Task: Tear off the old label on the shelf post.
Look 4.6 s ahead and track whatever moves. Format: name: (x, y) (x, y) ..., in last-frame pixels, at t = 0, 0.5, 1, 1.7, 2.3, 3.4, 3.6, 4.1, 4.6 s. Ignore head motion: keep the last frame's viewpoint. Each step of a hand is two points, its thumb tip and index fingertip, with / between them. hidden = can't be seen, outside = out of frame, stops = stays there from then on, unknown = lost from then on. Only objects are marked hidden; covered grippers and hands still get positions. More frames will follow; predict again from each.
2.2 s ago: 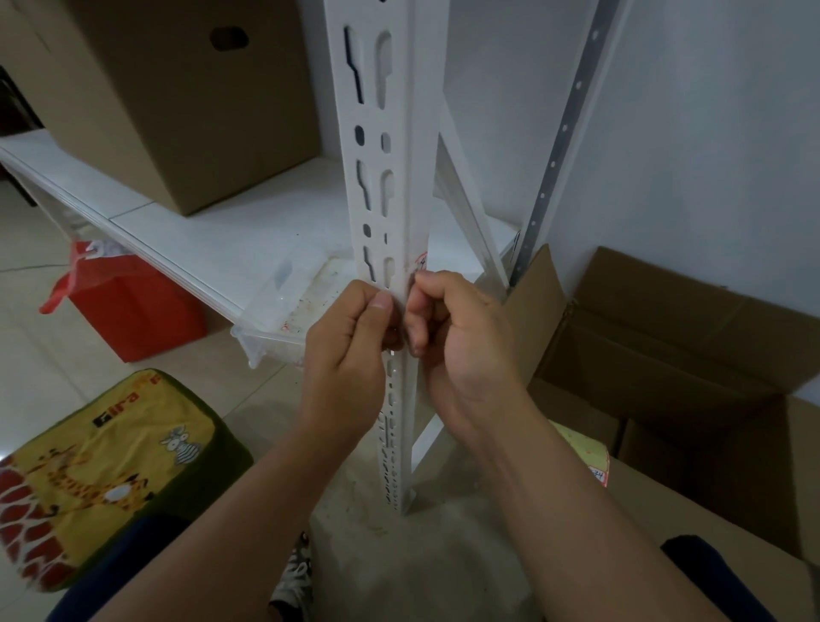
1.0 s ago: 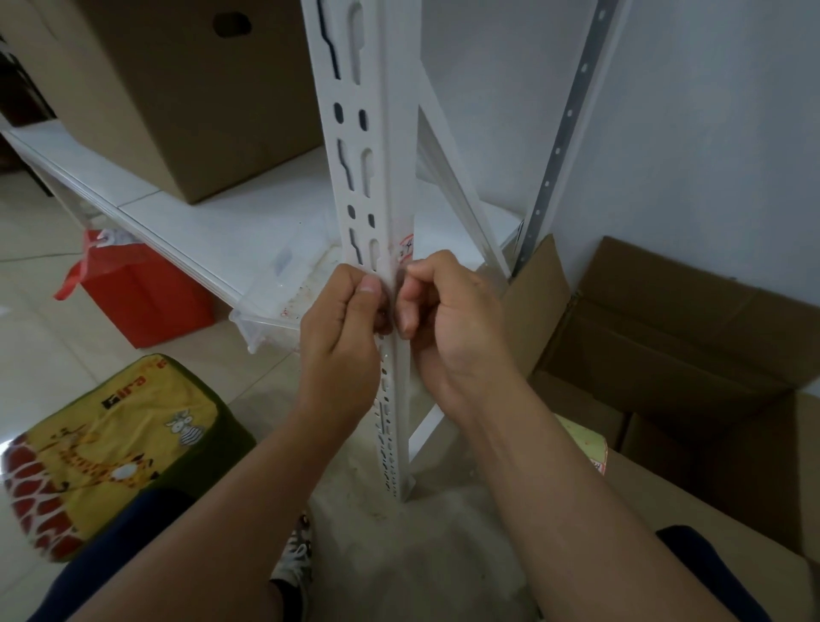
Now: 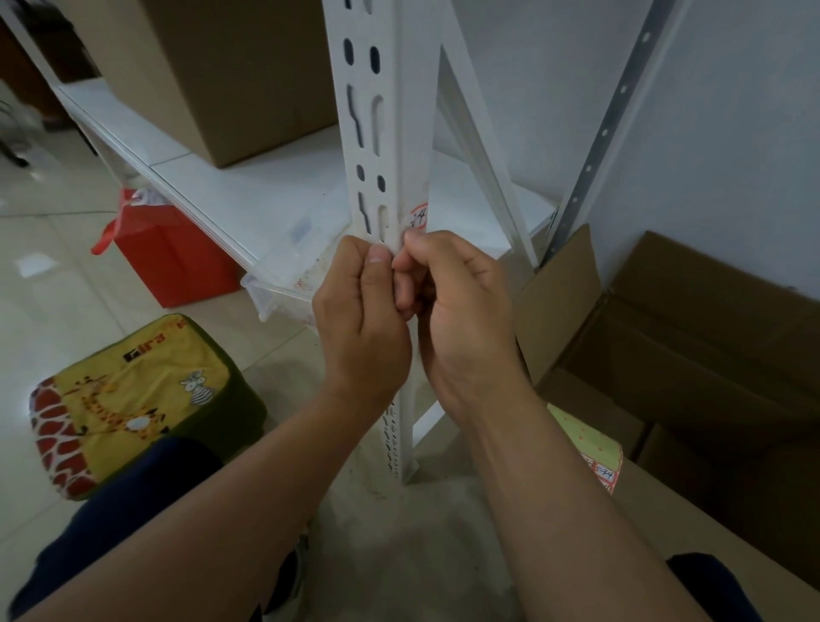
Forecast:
left hand: (379, 251)/(397, 278) (379, 250)/(396, 279) (372, 253)/(394, 279) (377, 251)/(396, 280) (446, 278)/(463, 267) (313, 208)/(314, 244) (327, 267)/(335, 229) (373, 248)/(390, 282) (379, 234)/(404, 275)
right hand: (405, 240)/(396, 276) (404, 248)/(396, 282) (426, 250)/(418, 277) (405, 264)/(399, 282) (455, 288)/(469, 299) (448, 263)/(440, 302) (439, 262)/(434, 302) (422, 223)/(408, 258) (416, 216)/(406, 256)

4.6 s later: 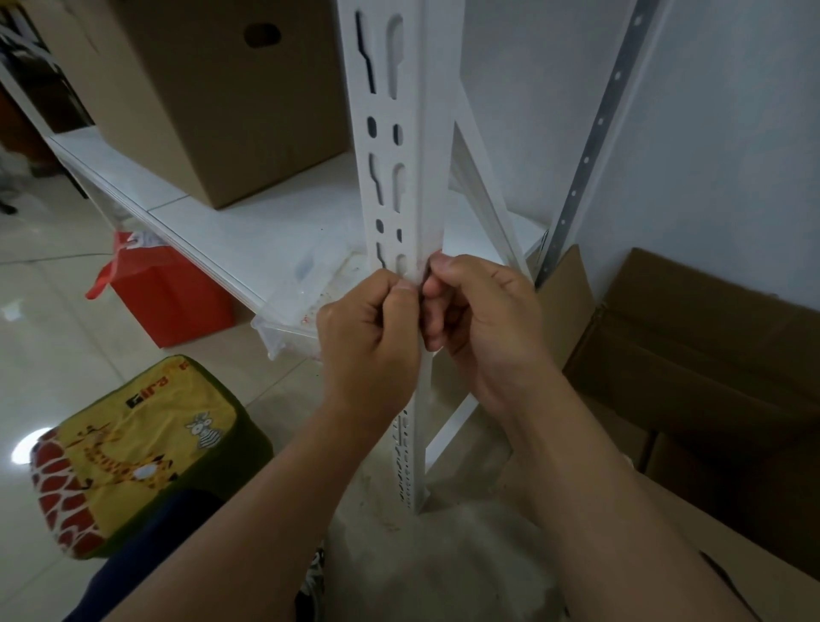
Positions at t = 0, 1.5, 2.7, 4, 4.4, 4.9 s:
right hand: (431, 261)/(426, 300) (429, 306)/(428, 336) (430, 260)/(422, 299) (431, 265)/(441, 300) (430, 264)/(428, 307) (424, 268)/(418, 301)

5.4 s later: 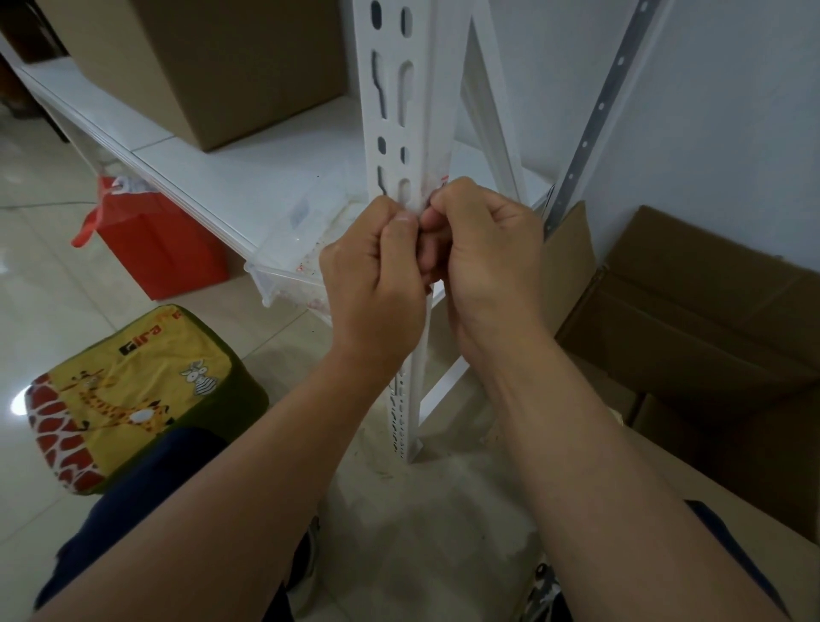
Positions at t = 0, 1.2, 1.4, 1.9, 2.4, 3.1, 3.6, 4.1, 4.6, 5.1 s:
left hand: (402, 210)/(421, 248) (399, 214)/(417, 252) (395, 212)/(413, 251) (395, 210)/(418, 251) (393, 209)/(417, 248) (397, 209)/(419, 246) (396, 209)/(419, 248) (390, 210)/(415, 250) (408, 214)/(420, 232) (406, 208)/(419, 226)
right hand: (432, 206)/(419, 235) (435, 200)/(423, 224) (443, 198)/(423, 222) (441, 198)/(429, 208) (433, 198)/(425, 207) (436, 202)/(420, 217) (443, 196)/(424, 224) (451, 212)/(451, 228) (441, 198)/(429, 227) (440, 193)/(427, 220)

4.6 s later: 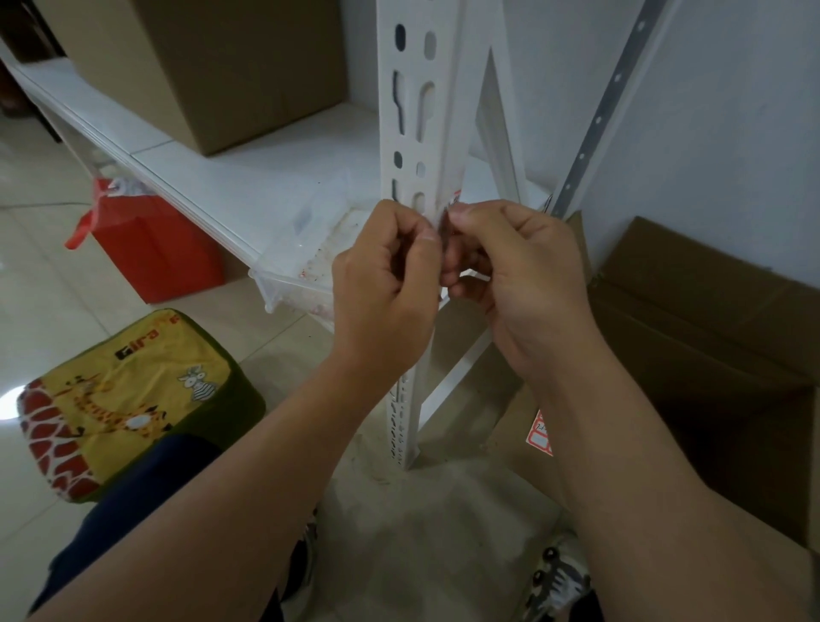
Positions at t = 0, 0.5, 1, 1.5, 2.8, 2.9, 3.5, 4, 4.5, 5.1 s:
left hand: (421, 226)/(434, 244) (420, 220)/(433, 238) (422, 223)/(432, 244) (417, 212)/(431, 244) (458, 220)/(475, 219) (453, 221)/(472, 226) (431, 213)/(452, 243) (348, 184)/(375, 217) (332, 214)/(344, 210) (361, 232)/(356, 226)
right hand: (453, 211)/(442, 239) (452, 206)/(439, 232) (454, 214)/(442, 226) (460, 187)/(453, 210) (478, 226)/(482, 247) (474, 230)/(480, 248) (450, 246)/(459, 266) (464, 249)/(441, 259) (465, 253)/(447, 251) (456, 226)/(446, 251)

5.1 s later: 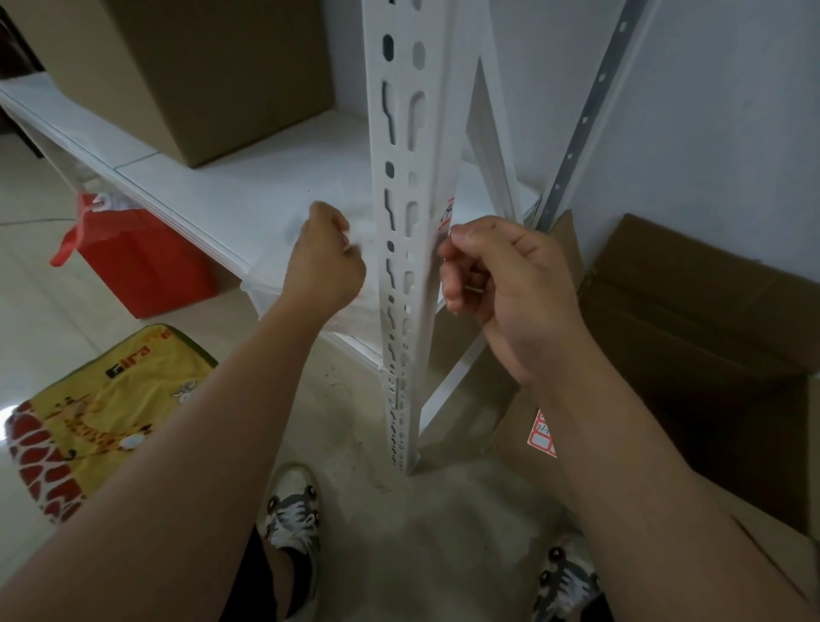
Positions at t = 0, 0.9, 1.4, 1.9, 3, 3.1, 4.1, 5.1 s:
left hand: (353, 242)/(348, 235) (395, 224)/(422, 261) (396, 237)/(423, 262) (399, 241)/(427, 262) (395, 238)/(419, 263) stops

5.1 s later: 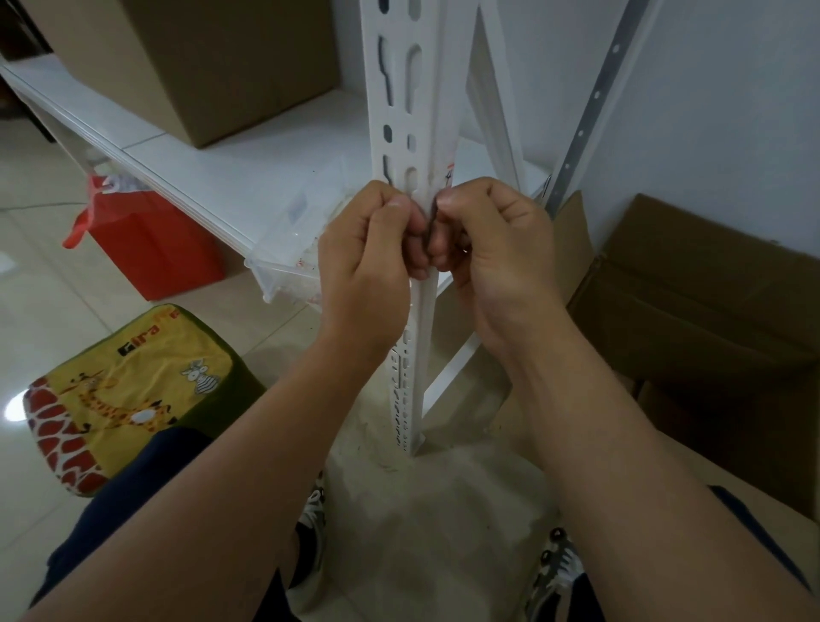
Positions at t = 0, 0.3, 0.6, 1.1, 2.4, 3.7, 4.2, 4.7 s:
left hand: (393, 206)/(420, 231) (393, 208)/(417, 234) (371, 192)/(423, 232) (373, 181)/(424, 231) (378, 180)/(427, 232) (383, 191)/(424, 230) (385, 193)/(423, 231) (390, 195)/(423, 234)
right hand: (436, 204)/(438, 227) (438, 203)/(437, 228) (442, 206)/(436, 228) (442, 200)/(435, 225) (449, 198)/(440, 225) (445, 202)/(436, 230) (450, 201)/(434, 232) (454, 195)/(434, 229)

